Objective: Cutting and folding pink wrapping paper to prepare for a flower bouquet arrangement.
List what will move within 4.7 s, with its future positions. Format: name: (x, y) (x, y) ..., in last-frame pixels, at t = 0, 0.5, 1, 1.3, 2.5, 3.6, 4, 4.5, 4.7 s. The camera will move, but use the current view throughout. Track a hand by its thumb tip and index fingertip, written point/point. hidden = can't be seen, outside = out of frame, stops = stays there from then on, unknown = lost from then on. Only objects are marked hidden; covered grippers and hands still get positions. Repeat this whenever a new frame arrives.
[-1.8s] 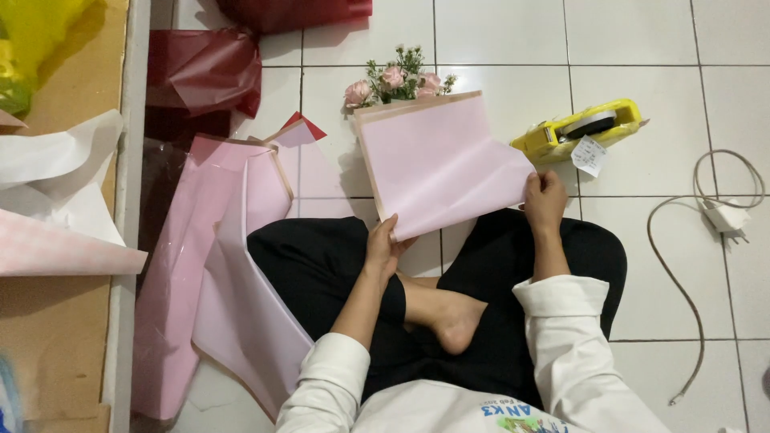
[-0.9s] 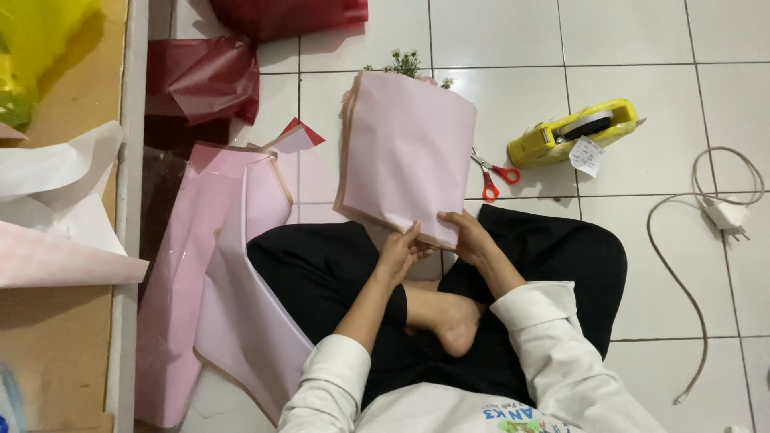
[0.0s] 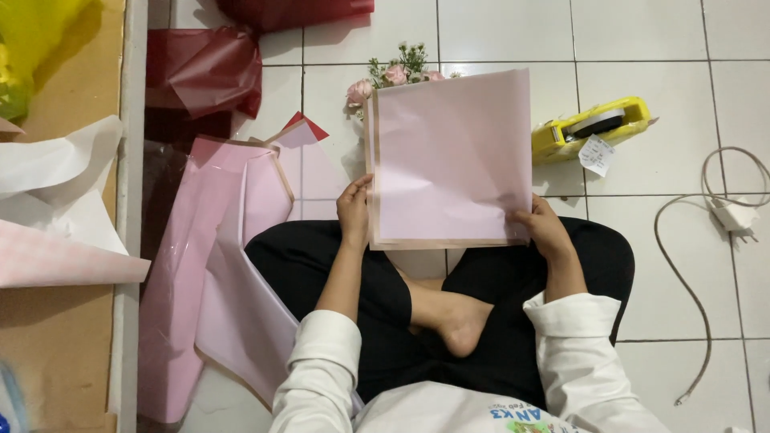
pink gold-edged wrapping sheet: (449, 162) (444, 165) (434, 171) (437, 163) (435, 116) (235, 86) (404, 141) (353, 139) (345, 151)
pink rose bouquet in white wrap: (399, 72) (399, 72) (399, 72) (399, 72) hidden (423, 100) (510, 70) (429, 97) (411, 118)
left hand: (364, 187)/(370, 175) (380, 190)/(376, 192) (374, 196)/(360, 187) (375, 186)/(375, 182) (413, 211)/(421, 199) (267, 171)/(252, 165) (354, 171)/(346, 157) (337, 173)/(323, 148) (338, 170)/(326, 143)
right hand: (511, 218)/(506, 199) (507, 217)/(502, 198) (492, 201)/(497, 186) (492, 211)/(495, 197) (462, 175)/(466, 177) (434, 158)/(448, 150) (497, 158)/(510, 156) (449, 174)/(458, 156) (437, 184)/(446, 168)

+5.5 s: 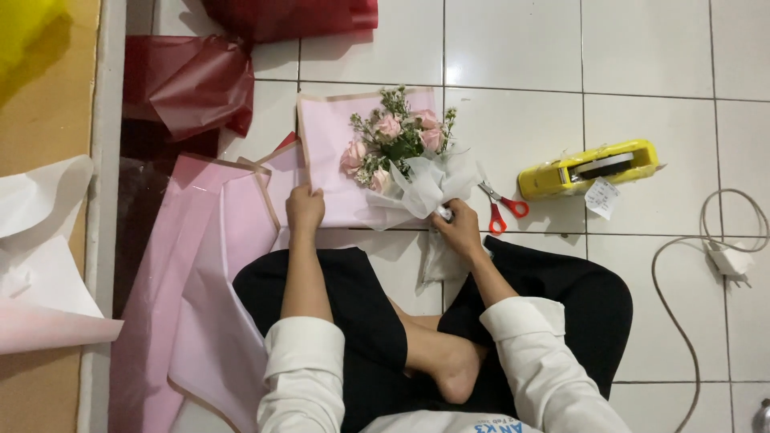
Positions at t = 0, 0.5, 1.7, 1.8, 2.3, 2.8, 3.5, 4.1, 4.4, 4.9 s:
pink gold-edged wrapping sheet: (337, 162) (278, 131) (432, 187) (428, 187) (427, 189) (428, 184) (389, 172) (388, 177) stops
pink rose bouquet in white wrap: (417, 171) (426, 179) (478, 215) stops
red-handled scissors: (497, 201) (497, 201) (497, 201) (497, 201) (497, 201) (497, 201) (494, 208) (453, 319) (459, 281) (458, 278)
left hand: (318, 191)/(312, 188) (302, 218)/(301, 211) (396, 229)/(394, 228) (393, 230)/(394, 231) (401, 229)/(394, 227) (416, 236)/(414, 234) (410, 232)/(408, 228) (414, 232)/(416, 228) stops
right hand: (430, 212)/(441, 205) (440, 213)/(449, 200) (468, 260)/(471, 250) (466, 259)/(469, 250) (465, 253)/(470, 249) (458, 249)/(463, 246) (489, 226)/(501, 231) (465, 334)/(443, 348) (471, 294)/(437, 308) (466, 289)/(444, 305)

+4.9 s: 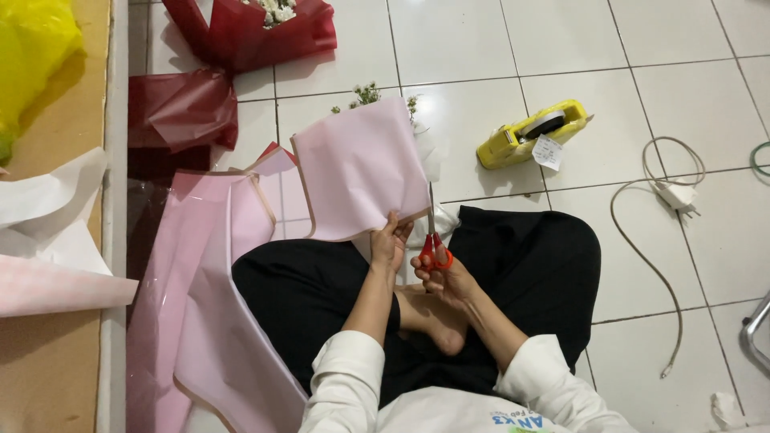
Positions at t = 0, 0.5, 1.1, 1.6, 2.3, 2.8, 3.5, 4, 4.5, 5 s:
pink gold-edged wrapping sheet: (362, 168) (360, 170) (370, 174) (382, 174) (410, 177) (383, 182) (423, 174) (425, 182) (398, 192) (396, 172)
pink gold-edged wrapping sheet: hidden hidden hidden hidden hidden hidden hidden hidden (483, 126) (606, 164)
red-handled scissors: (432, 233) (433, 227) (442, 229) (454, 229) (497, 177) (475, 192) (472, 184) (470, 177) stops
left hand: (394, 212)/(396, 210) (396, 211)/(404, 213) (403, 216)/(418, 224) (415, 221)/(427, 233) (407, 240)/(405, 250) (382, 223)/(369, 219) (374, 224)/(374, 225) (400, 232)/(391, 236) (371, 222)/(371, 224) (351, 209)/(354, 220)
right hand: (440, 241)/(425, 261) (442, 234)/(426, 254) (454, 237)/(431, 258) (467, 230)/(443, 250) (513, 177)/(485, 190) (461, 194)/(480, 192) (493, 189)/(497, 183) (393, 249)/(404, 203) (547, 175)/(556, 168) (533, 200)/(544, 192)

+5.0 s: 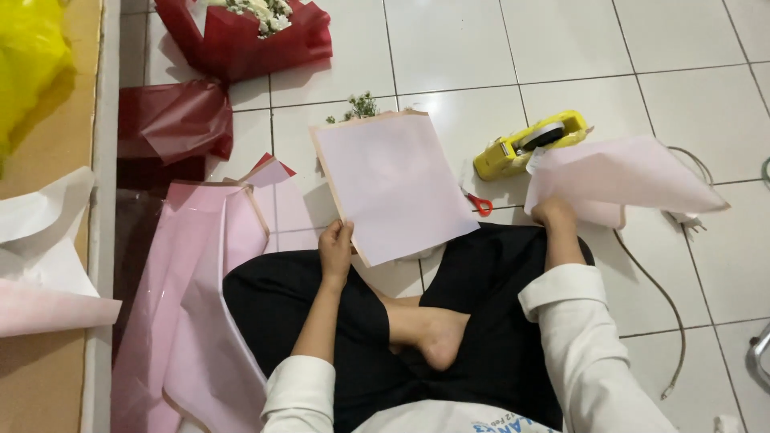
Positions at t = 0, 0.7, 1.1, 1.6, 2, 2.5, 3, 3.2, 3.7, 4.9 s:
pink gold-edged wrapping sheet: (395, 186) (395, 185) (382, 204) (392, 203) (375, 200) (376, 189) (402, 186) (409, 190) (402, 180) (402, 175)
pink gold-edged wrapping sheet: (614, 178) (587, 178) stops
left hand: (348, 225)/(351, 235) (336, 212)/(348, 214) (363, 217)/(357, 215) (361, 212)/(352, 212) (375, 213)/(369, 212) (391, 212)/(376, 202) (373, 194)/(386, 186) (385, 208)/(388, 197) (379, 195)/(384, 201) (400, 203)/(396, 204)
right hand: (537, 214)/(549, 205) (394, 241)/(388, 230) (380, 222)/(385, 236) (435, 210)/(445, 209) (413, 229)/(399, 211) (393, 238)/(397, 203) (417, 199)/(423, 197) (422, 193)/(426, 193) (420, 188)/(421, 189) (420, 196)/(422, 196)

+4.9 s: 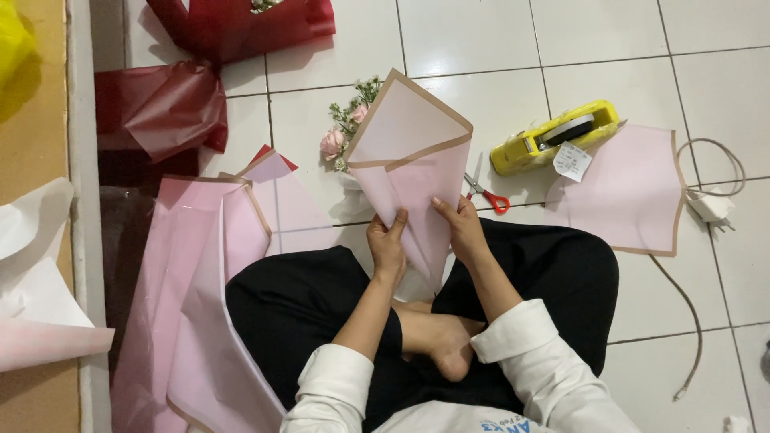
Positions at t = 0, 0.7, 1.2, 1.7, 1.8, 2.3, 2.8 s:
pink gold-edged wrapping sheet: (410, 174) (421, 175) (410, 180) (399, 192) (401, 191) (414, 192) (407, 194)
left hand: (408, 205)/(403, 206) (401, 207)/(407, 201) (398, 205)/(398, 205) (394, 206)/(393, 211) (400, 207)/(398, 214) (391, 204)/(388, 210) (391, 205)/(390, 209)
right hand: (430, 198)/(432, 198) (438, 195)/(441, 195) (433, 195)/(433, 197) (528, 161)/(542, 158) (534, 148)/(541, 148) (509, 154)/(520, 160) (447, 206)/(443, 180)

